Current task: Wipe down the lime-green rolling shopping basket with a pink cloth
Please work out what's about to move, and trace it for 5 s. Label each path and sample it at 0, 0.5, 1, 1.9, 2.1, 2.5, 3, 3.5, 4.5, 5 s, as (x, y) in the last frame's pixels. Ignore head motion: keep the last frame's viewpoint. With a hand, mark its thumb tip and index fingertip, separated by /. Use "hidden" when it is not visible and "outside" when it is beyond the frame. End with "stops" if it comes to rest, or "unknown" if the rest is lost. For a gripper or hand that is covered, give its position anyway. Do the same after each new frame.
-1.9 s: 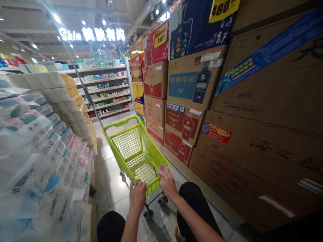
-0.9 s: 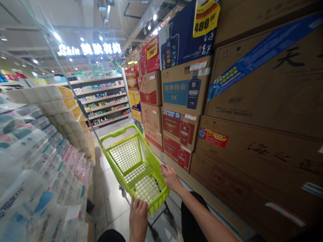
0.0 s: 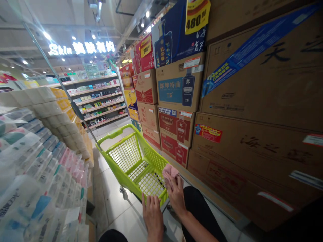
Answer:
lime-green rolling shopping basket: (137, 168) (138, 166) (137, 166) (128, 176) (128, 174) (129, 175) (132, 175) (125, 173) (123, 168) (124, 170)
pink cloth: (170, 172) (163, 182) (169, 165) (164, 173) (162, 174) (150, 176) (147, 175) (170, 172) (163, 167) (163, 178)
left hand: (158, 199)/(159, 200) (158, 195)/(159, 197) (164, 190)/(163, 192) (146, 182)/(148, 180) (146, 182)/(148, 179) (137, 182)/(138, 183) (134, 182)/(132, 185) (136, 177)/(138, 179) (140, 182)/(144, 192) (145, 181)/(148, 190)
right hand: (166, 183)/(163, 174) (167, 185)/(160, 177) (169, 172)/(166, 168) (162, 180)/(157, 175) (162, 181)/(157, 175) (153, 185)/(148, 176) (152, 183)/(146, 174) (170, 178)/(167, 170) (163, 167)/(159, 164) (163, 171)/(161, 168)

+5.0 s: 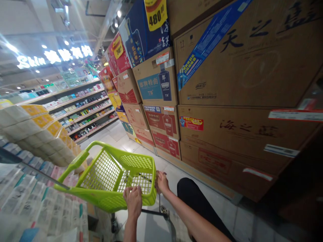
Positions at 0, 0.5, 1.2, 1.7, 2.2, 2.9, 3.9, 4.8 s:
lime-green rolling shopping basket: (116, 179) (115, 179) (117, 179) (117, 180) (120, 172) (123, 173) (128, 172) (129, 170)
pink cloth: (157, 176) (157, 178) (158, 167) (154, 168) (148, 168) (139, 167) (134, 168) (131, 171)
left hand: (139, 185)/(144, 193) (142, 181)/(147, 186) (144, 180)/(147, 178) (137, 181)/(139, 177) (114, 185)/(120, 175) (112, 186)/(117, 177) (99, 189)/(98, 179) (102, 187)/(94, 178)
right hand: (156, 170)/(155, 167) (158, 180)/(156, 173) (161, 181)/(153, 171) (155, 177)/(149, 168) unknown

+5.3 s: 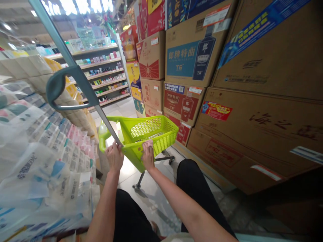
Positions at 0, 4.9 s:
lime-green rolling shopping basket: (141, 138) (135, 142)
pink cloth: (148, 145) (176, 128)
left hand: (120, 146)/(118, 141) (148, 148)/(149, 144)
right hand: (144, 151)/(141, 143) (170, 135)/(167, 129)

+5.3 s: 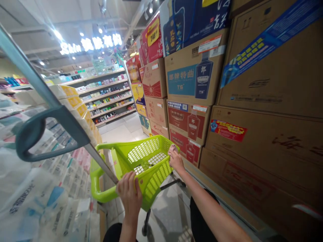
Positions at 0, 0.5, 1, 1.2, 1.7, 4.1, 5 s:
lime-green rolling shopping basket: (139, 168) (136, 168) (139, 164) (138, 162) (137, 163) (139, 159) (132, 164)
pink cloth: (172, 149) (156, 161) (123, 185) (132, 181) (138, 172) hidden (142, 154)
left hand: (134, 180)/(132, 173) (109, 193)/(108, 185) (114, 194)/(113, 185) (117, 195)/(118, 184) (132, 192)/(130, 179) (131, 193)/(136, 179) (134, 193)/(134, 187)
right hand: (169, 157)/(164, 154) (152, 169)/(148, 165) (124, 171)/(123, 169) (125, 181)/(128, 170) (135, 168)/(137, 165) unknown

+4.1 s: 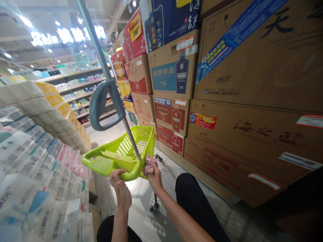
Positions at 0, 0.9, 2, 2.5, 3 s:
lime-green rolling shopping basket: (126, 152) (120, 158) (126, 163) (123, 165) (126, 163)
pink cloth: hidden (128, 147) (153, 127) (155, 152) (147, 155)
left hand: (119, 183)/(125, 171) (123, 183)/(123, 178) (131, 175)/(126, 171) (133, 174)/(127, 169) (129, 188)/(115, 173)

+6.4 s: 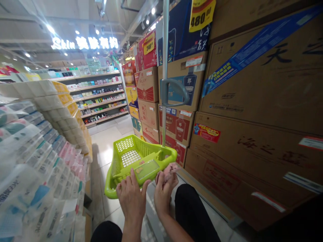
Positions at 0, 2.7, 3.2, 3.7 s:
pink cloth: (170, 171) (129, 180) (146, 180) (139, 161)
left hand: (145, 180)/(132, 169) (125, 182)/(119, 168) (123, 182)/(122, 170) unknown
right hand: (161, 175)/(165, 168) (132, 177)/(130, 185) (151, 167)/(151, 178) (138, 163)/(138, 160)

